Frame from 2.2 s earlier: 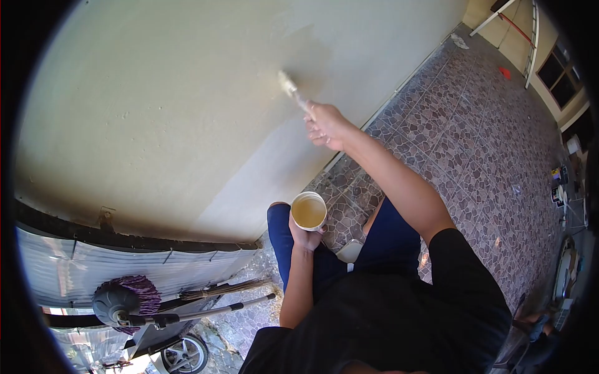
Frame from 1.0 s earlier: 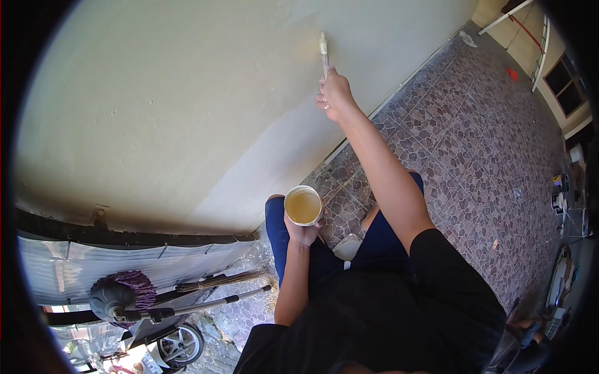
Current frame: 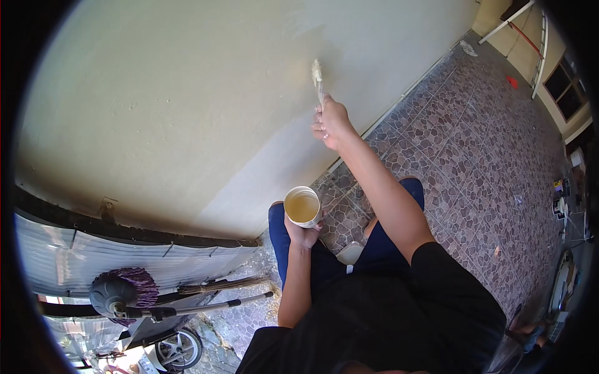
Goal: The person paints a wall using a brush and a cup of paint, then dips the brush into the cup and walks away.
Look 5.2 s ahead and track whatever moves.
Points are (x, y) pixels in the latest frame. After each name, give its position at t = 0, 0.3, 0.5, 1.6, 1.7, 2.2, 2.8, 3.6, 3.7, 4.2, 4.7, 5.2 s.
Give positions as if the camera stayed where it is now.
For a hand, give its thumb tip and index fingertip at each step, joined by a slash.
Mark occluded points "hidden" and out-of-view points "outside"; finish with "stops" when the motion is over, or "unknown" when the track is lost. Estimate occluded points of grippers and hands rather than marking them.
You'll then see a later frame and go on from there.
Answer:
wide paintbrush with red-tipped handle: (319, 86) (279, 134) (321, 106) (338, 143) (346, 146) (419, 137) (421, 118) (418, 76) (425, 70) (472, 28) (474, 4) (523, 31)
small white cup of paint: (302, 207) (299, 209) (299, 210) (305, 207) (308, 204) (365, 170) (399, 148) (408, 106) (415, 99) (457, 59) (454, 50) (489, 73)
left hand: (289, 203)/(309, 195) (284, 204)/(305, 196) (284, 208)/(305, 200) (292, 203)/(311, 197) (296, 199)/(315, 194) (352, 163)/(372, 162) (386, 136)/(403, 139) (396, 87)/(411, 91) (402, 81)/(418, 87) (457, 51)/(466, 61) (444, 36)/(467, 49) (487, 64)/(496, 74)
right hand: (314, 97)/(309, 113) (290, 134)/(292, 153) (326, 114)/(319, 131) (348, 150)/(356, 165) (357, 154)/(364, 169) (428, 147)/(422, 166) (433, 129)/(439, 129) (425, 79)/(429, 84) (434, 73)/(436, 79) (484, 27)/(484, 49) (488, 3)/(487, 26) (535, 35)/(531, 51)

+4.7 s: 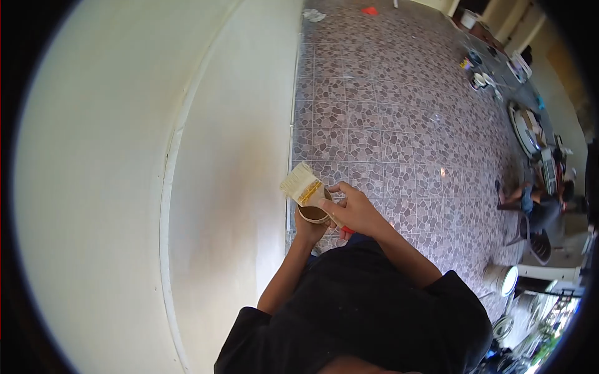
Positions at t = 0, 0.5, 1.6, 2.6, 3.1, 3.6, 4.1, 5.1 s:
wide paintbrush with red-tipped handle: (312, 194) (361, 156) (345, 103) (348, 121) (419, 243) (458, 319) (473, 321) (500, 337)
small white cup of paint: (314, 209) (345, 183) (340, 136) (354, 142) (409, 239) (442, 297) (458, 301) (491, 323)
left hand: (302, 195)/(322, 191) (341, 171)/(351, 166) (327, 121)/(345, 120) (333, 143)/(336, 126) (399, 258)/(398, 241) (443, 313)/(428, 312) (458, 311)/(446, 316) (491, 331)/(482, 337)
right hand: (323, 201)/(329, 191) (374, 162)/(374, 158) (356, 106)/(360, 110) (362, 117)/(354, 114) (430, 238)/(409, 239) (463, 314)/(448, 320) (475, 320)/(463, 325) (503, 334)/(494, 339)

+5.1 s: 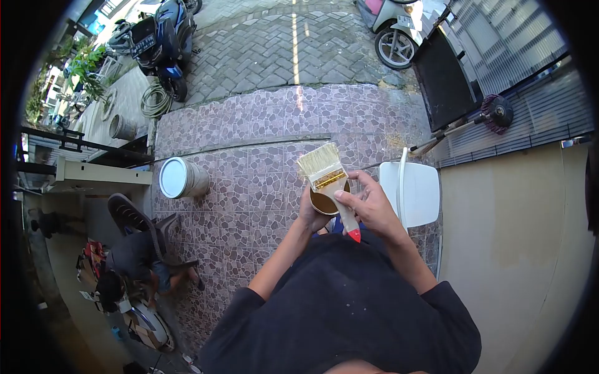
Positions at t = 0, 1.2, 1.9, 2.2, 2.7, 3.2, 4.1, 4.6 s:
wide paintbrush with red-tipped handle: (331, 183) (220, 33) (148, 52) (132, 57) (112, 69) (97, 83) (87, 86) (82, 89)
small white cup of paint: (327, 199) (236, 57) (163, 64) (146, 69) (124, 78) (107, 90) (92, 91) (91, 94)
left hand: (315, 178)/(340, 175) (223, 54)/(238, 46) (156, 66)/(163, 57) (140, 71)/(146, 63) (119, 81)/(123, 74) (104, 93)/(107, 87) (91, 92)/(93, 86) (88, 96)/(91, 91)
right hand: (339, 196)/(342, 180) (222, 30)/(225, 32) (149, 48)/(153, 50) (132, 54)/(135, 56) (111, 67)/(114, 68) (96, 81)/(99, 82) (86, 84)/(89, 85) (81, 88)/(83, 88)

